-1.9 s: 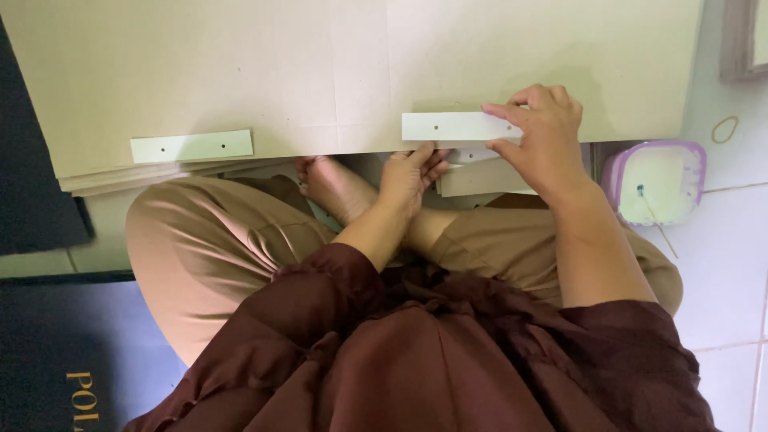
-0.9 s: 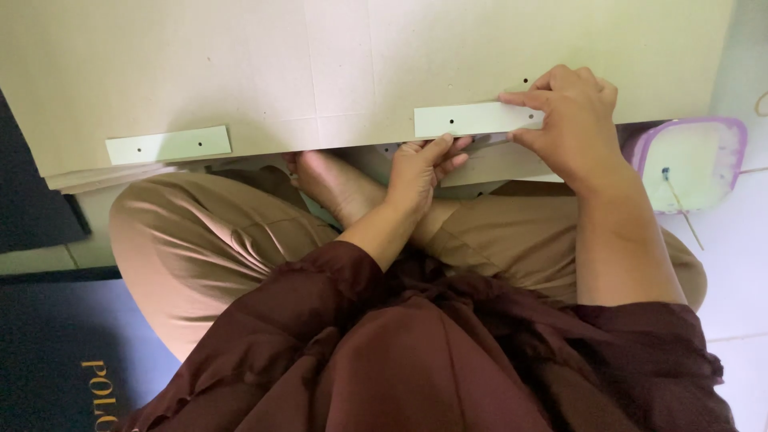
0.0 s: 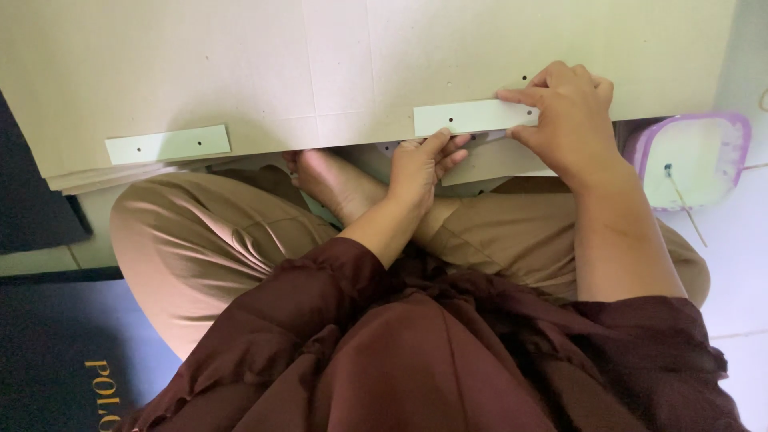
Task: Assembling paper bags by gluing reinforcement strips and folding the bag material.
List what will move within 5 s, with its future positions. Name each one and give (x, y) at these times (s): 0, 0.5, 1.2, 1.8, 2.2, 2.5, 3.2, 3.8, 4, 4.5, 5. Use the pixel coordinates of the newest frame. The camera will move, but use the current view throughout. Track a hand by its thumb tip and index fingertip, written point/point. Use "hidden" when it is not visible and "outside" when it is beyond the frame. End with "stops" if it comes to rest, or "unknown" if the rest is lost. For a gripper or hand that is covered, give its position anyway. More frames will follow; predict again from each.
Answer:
left hand: (443, 131)/(451, 133) (433, 136)/(439, 137) (434, 138)/(441, 139) (444, 118)/(453, 125) (444, 119)/(449, 125) (443, 119)/(445, 124) (415, 130)/(397, 136) (441, 131)/(443, 90) (441, 128)/(442, 91) (441, 120)/(451, 95) (466, 118)/(476, 96)
right hand: (511, 131)/(502, 95) (548, 114)/(551, 102) (543, 117)/(549, 104) (556, 95)/(558, 77) (554, 94)/(558, 77) (551, 92)/(540, 88) (510, 130)/(504, 86) (516, 127)/(504, 86) (517, 127)/(504, 88) (519, 132)/(506, 88) (508, 128)/(506, 88)

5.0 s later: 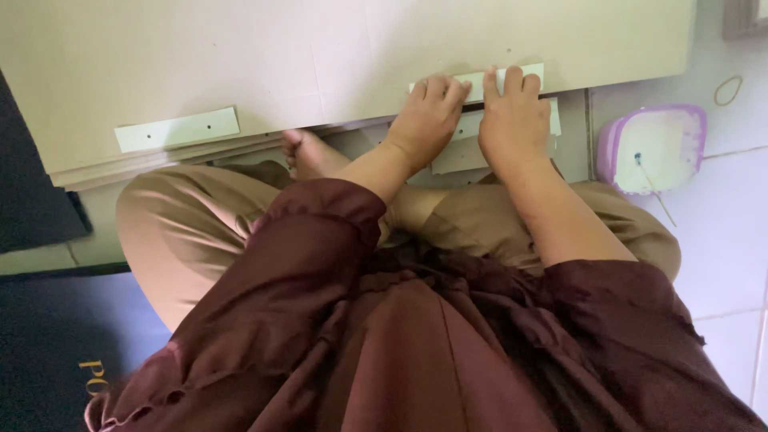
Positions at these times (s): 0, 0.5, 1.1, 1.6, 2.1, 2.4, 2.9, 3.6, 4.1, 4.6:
white reinforcement strip with two holes: (475, 85) (483, 81) (494, 78) (491, 77) (488, 78) (487, 75) (493, 70) (492, 69) (501, 71) (498, 71)
navy POLO paper bag sheet with beige inside: (354, 58) (354, 58) (354, 58) (353, 0) (370, 2) (358, 1) (362, 4) (361, 2) (365, 11) (352, 18)
left hand: (456, 98)/(465, 77) (460, 92)/(470, 73) (453, 96)/(474, 78) (456, 95)/(475, 74) (455, 98)/(474, 76) (454, 94)/(472, 72) (451, 93)/(462, 73) (449, 88)/(459, 69) (427, 98)/(441, 65) (423, 100)/(443, 71)
right hand: (495, 109)/(492, 71) (504, 119)/(502, 80) (526, 82)/(525, 91) (519, 54)/(516, 79) (498, 64)/(492, 86) (513, 58)/(496, 80) (476, 67)/(475, 85) (516, 51)/(501, 75) (495, 52)/(492, 76) (459, 71)/(465, 89)

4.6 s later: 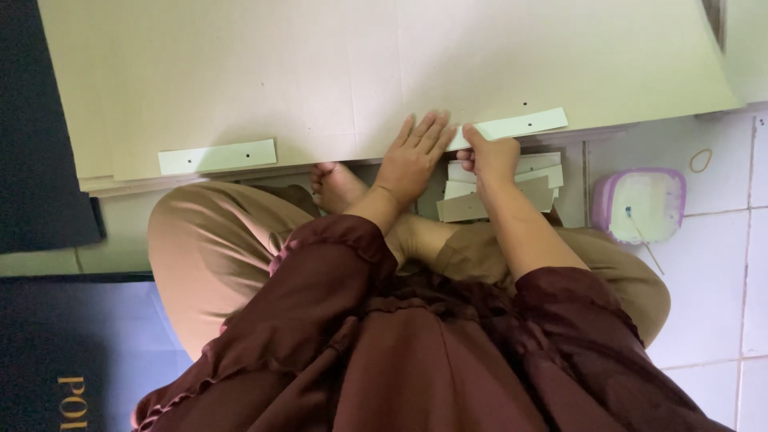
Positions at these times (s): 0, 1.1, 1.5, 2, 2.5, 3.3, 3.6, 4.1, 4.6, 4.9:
white reinforcement strip with two holes: (504, 128) (498, 133) (496, 134) (543, 112) (485, 142) hidden hidden hidden hidden (537, 124)
navy POLO paper bag sheet with beige inside: (390, 74) (389, 75) (391, 78) (415, 28) (404, 2) outside outside (441, 13) (455, 25) (461, 25)
left hand: (437, 146)/(457, 123) (437, 144)/(461, 127) (437, 147)/(460, 127) (234, 137)/(256, 141) (191, 94)/(176, 69) (305, 86)/(304, 72) (350, 85)/(343, 85) (351, 101)/(344, 94) (368, 106)/(358, 100) (371, 105)/(360, 98)
right hand: (469, 125)/(472, 140) (508, 123)/(503, 139) (527, 114)/(526, 132) (583, 94)/(578, 100) (506, 134)/(499, 148) (504, 81)/(538, 21) (508, 85)/(539, 26) (531, 69)/(566, 6) (535, 76)/(564, 29) (479, 152)/(480, 118)

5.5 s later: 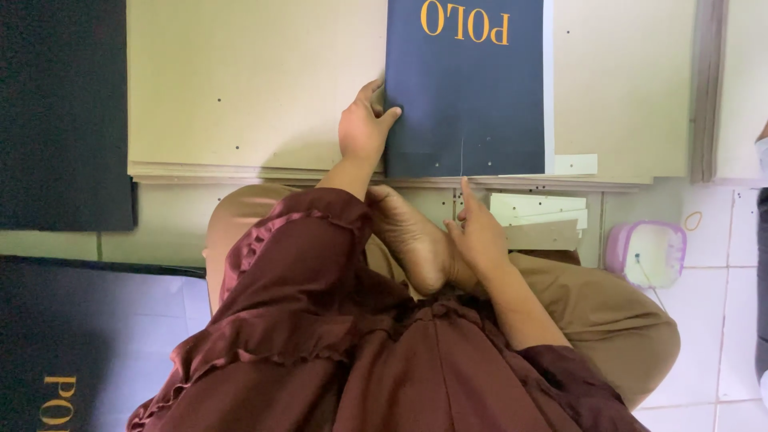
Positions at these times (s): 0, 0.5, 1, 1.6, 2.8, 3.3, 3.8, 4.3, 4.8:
navy POLO paper bag sheet with beige inside: (492, 82) (499, 83) (506, 85) (503, 75) outside outside outside outside outside
left hand: (393, 114)/(377, 82) (391, 122)/(389, 79) (397, 116)/(395, 77) (396, 114)/(393, 73) (397, 87)/(390, 57) (396, 87)/(390, 58) (385, 86)/(379, 57) (379, 89)/(374, 60) (386, 112)/(379, 114)
right hand: (448, 224)/(466, 178) (445, 226)/(462, 182) (380, 268)/(382, 230) (402, 232)/(400, 200) outside outside outside outside (379, 34)/outside

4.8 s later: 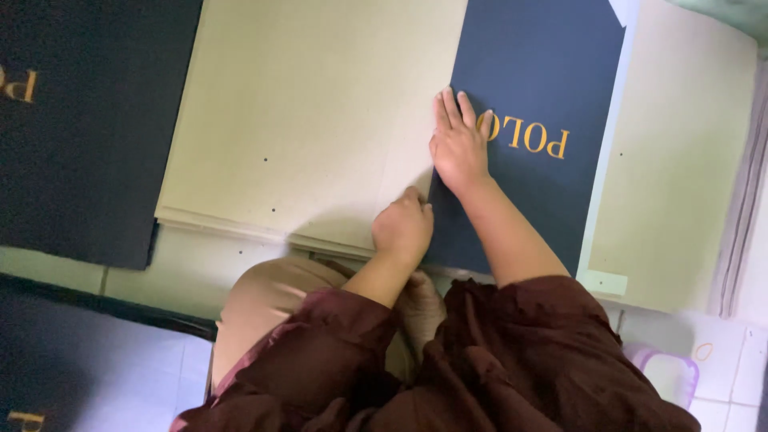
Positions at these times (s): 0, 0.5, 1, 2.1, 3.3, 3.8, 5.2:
navy POLO paper bag sheet with beige inside: (558, 132) (553, 141) (555, 160) (556, 195) (558, 175) (572, 186) (535, 167)
left hand: (428, 209)/(419, 207) (435, 230)/(425, 234) (417, 215)/(414, 214) (434, 176)/(448, 154) (424, 243)/(417, 241) (439, 238)/(427, 231) (545, 218)/(531, 231)
right hand: (437, 136)/(438, 99) (435, 137)/(437, 104) (429, 202)/(423, 174) (407, 275)/(412, 250) (535, 288)/(505, 275) (547, 289)/(528, 278) (579, 312)/(597, 280)

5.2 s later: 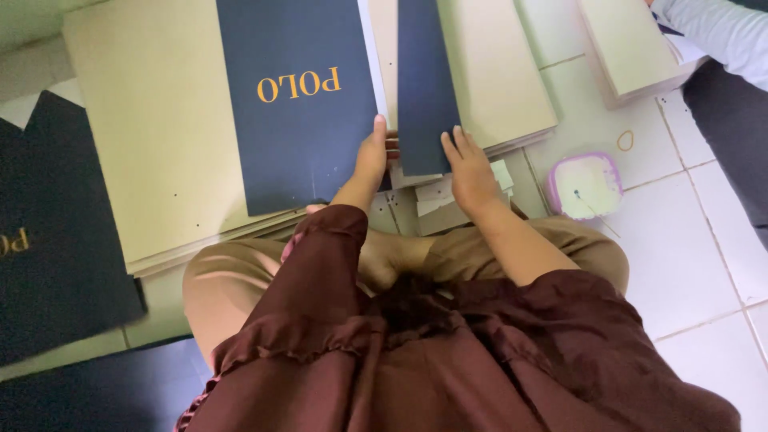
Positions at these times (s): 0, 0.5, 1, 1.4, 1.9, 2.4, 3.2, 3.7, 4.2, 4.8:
navy POLO paper bag sheet with beige inside: (336, 90) (334, 77) (334, 77) (334, 74) (331, 73) (330, 68) (330, 82) (334, 94) (338, 102) (328, 121)
left hand: (378, 117)/(398, 134) (388, 132)/(379, 137) (382, 131)/(374, 134) (383, 124)/(374, 134) (382, 125)/(372, 134) (379, 120)/(375, 124) (382, 132)/(378, 137) (383, 140)/(379, 145) (385, 146)/(380, 152) (387, 142)/(378, 115)
right hand: (460, 165)/(443, 132) (432, 167)/(441, 130) (422, 133)/(434, 100) (420, 111)/(434, 79) (418, 101)/(433, 68) (417, 57)/(429, 25) (407, 30)/(417, 6) (407, 17)/outside (408, 19)/(415, 3) (433, 112)/(435, 86)

